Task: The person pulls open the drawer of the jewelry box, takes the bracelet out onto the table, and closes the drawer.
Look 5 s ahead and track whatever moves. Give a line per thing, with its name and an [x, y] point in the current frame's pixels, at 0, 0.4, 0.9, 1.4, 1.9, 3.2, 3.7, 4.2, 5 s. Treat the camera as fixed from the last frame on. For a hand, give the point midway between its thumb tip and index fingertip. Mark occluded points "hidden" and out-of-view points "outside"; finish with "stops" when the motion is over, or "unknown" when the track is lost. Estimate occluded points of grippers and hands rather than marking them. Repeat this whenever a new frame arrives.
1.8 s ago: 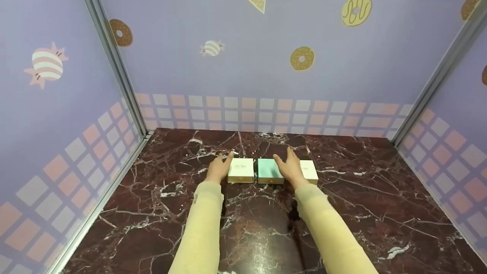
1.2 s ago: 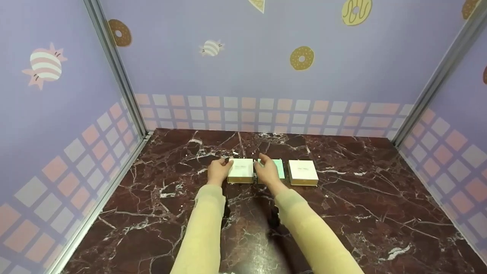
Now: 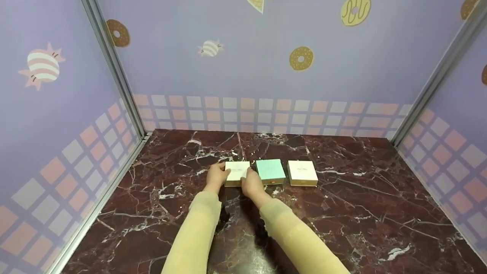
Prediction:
white jewelry box with gold drawer: [237, 173] [236, 175] [235, 180] [237, 186] [242, 192] [255, 202] [260, 204] [265, 206] [267, 206]
left hand: [225, 162] [224, 165] [222, 169] [224, 173] [229, 181] [244, 195] [251, 200] [255, 196] [256, 196]
right hand: [244, 168] [244, 170] [243, 173] [244, 178] [248, 184] [260, 192] [265, 194] [270, 193] [274, 200]

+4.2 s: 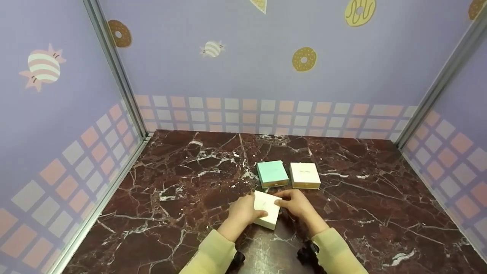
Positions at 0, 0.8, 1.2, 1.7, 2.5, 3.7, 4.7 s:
right hand: [272, 196] [276, 203] [280, 199] [281, 197] [281, 197] [281, 197] [284, 202]

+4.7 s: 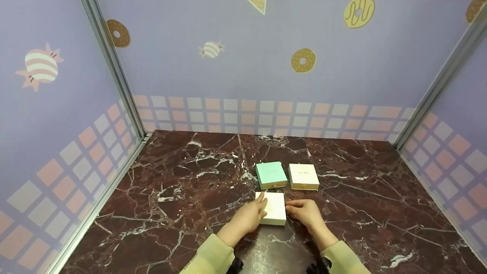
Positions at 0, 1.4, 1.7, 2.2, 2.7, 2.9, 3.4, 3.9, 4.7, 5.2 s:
right hand: [282, 203] [284, 204] [286, 205] [286, 205] [288, 206] [288, 206] [290, 206] [293, 205] [297, 207] [300, 207]

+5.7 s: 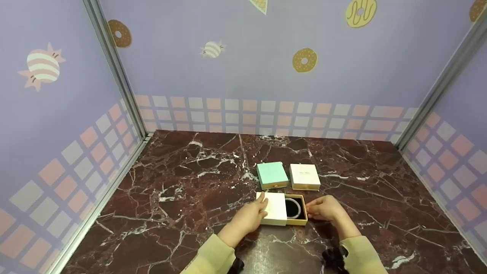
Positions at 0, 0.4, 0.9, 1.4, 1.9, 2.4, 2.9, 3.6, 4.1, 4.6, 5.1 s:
right hand: [303, 207] [304, 206] [305, 207] [307, 207] [308, 207] [309, 208] [309, 208] [309, 191] [299, 193] [296, 197] [295, 198]

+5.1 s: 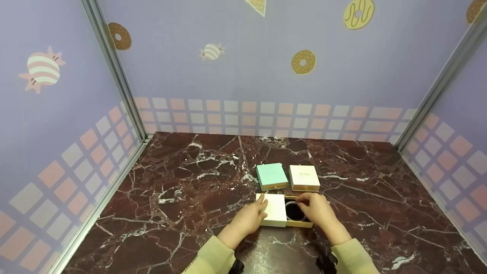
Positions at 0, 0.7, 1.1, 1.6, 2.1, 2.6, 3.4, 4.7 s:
pale translucent bangle bracelet: [295, 210] [296, 210] [297, 211] [298, 210] [299, 209] [304, 207] [317, 201] [336, 205]
right hand: [295, 199] [296, 195] [296, 196] [298, 196] [299, 197] [305, 194] [318, 190] [339, 195]

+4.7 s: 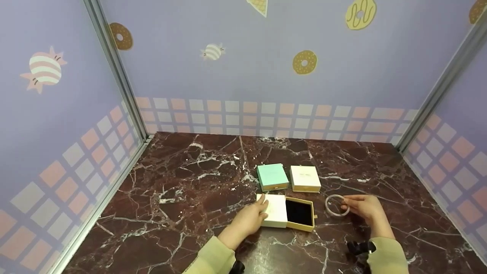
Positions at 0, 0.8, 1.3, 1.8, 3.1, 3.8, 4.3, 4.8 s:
right hand: [340, 196] [340, 198] [339, 198] [340, 199] [337, 194] [322, 198] [312, 201] [307, 206]

